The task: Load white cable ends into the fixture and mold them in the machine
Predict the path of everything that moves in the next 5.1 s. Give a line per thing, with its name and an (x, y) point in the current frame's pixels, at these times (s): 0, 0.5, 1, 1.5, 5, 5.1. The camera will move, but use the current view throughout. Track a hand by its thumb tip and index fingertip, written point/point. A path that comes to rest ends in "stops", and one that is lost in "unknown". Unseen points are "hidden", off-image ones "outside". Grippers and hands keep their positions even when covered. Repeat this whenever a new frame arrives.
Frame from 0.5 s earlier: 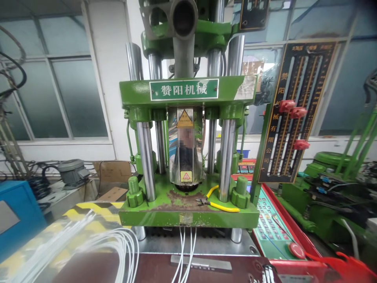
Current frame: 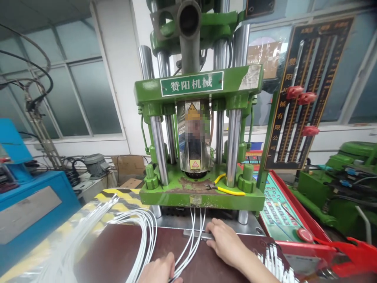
metal fixture bar: (199, 234) (206, 261) (200, 255) (203, 257) stops
bunch of white cables with molded plugs: (191, 244) (179, 224) (188, 240) stops
left hand: (174, 273)/(171, 275) (160, 232)/(154, 237) outside outside unknown
right hand: (212, 240)/(210, 233) (226, 257)/(220, 253) (212, 255)/(208, 249) (214, 259)/(211, 251) (248, 219)/(231, 236) (257, 220)/(239, 230)

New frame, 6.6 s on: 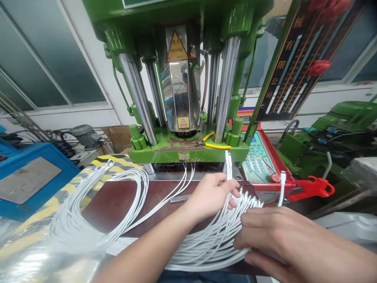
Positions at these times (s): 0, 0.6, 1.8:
small bunch of white cables: (227, 197) (230, 205) (185, 219)
left hand: (240, 182)/(243, 190) (225, 171)/(257, 201) (143, 236)/(144, 241)
right hand: (246, 247)/(249, 261) (228, 224)/(219, 187) (217, 197)/(215, 191)

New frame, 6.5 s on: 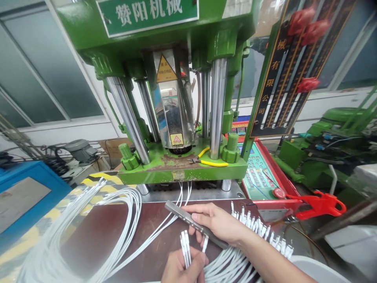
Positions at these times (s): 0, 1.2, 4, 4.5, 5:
small bunch of white cables: hidden (191, 258) (199, 259) stops
right hand: (192, 215)/(182, 208) (192, 219)/(182, 214) (195, 246)/(185, 228) stops

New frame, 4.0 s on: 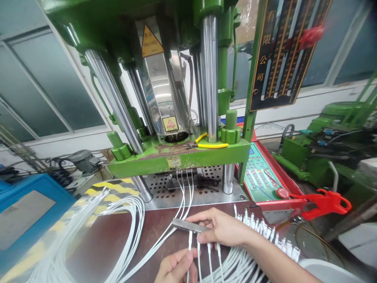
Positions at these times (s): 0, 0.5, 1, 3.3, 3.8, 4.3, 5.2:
metal fixture bar: hidden hidden hidden hidden hidden (189, 229) (185, 249)
bunch of white cables with molded plugs: (184, 204) (184, 204) (184, 204) (171, 198) (169, 197) (184, 253) outside
white plastic molding runner: hidden hidden hidden hidden hidden (192, 235) (198, 255)

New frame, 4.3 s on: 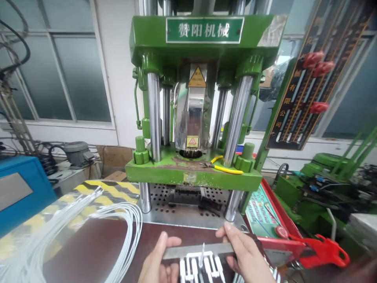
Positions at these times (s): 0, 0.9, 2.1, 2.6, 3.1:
metal fixture bar: (199, 251) (201, 270) outside (198, 237) (198, 215)
bunch of white cables with molded plugs: (201, 274) outside outside outside (101, 269)
white plastic molding runner: (201, 257) (214, 280) hidden hidden hidden
right hand: (225, 222)/(217, 236) outside/(216, 243) outside (209, 240)/(219, 259) (202, 218)/(207, 225)

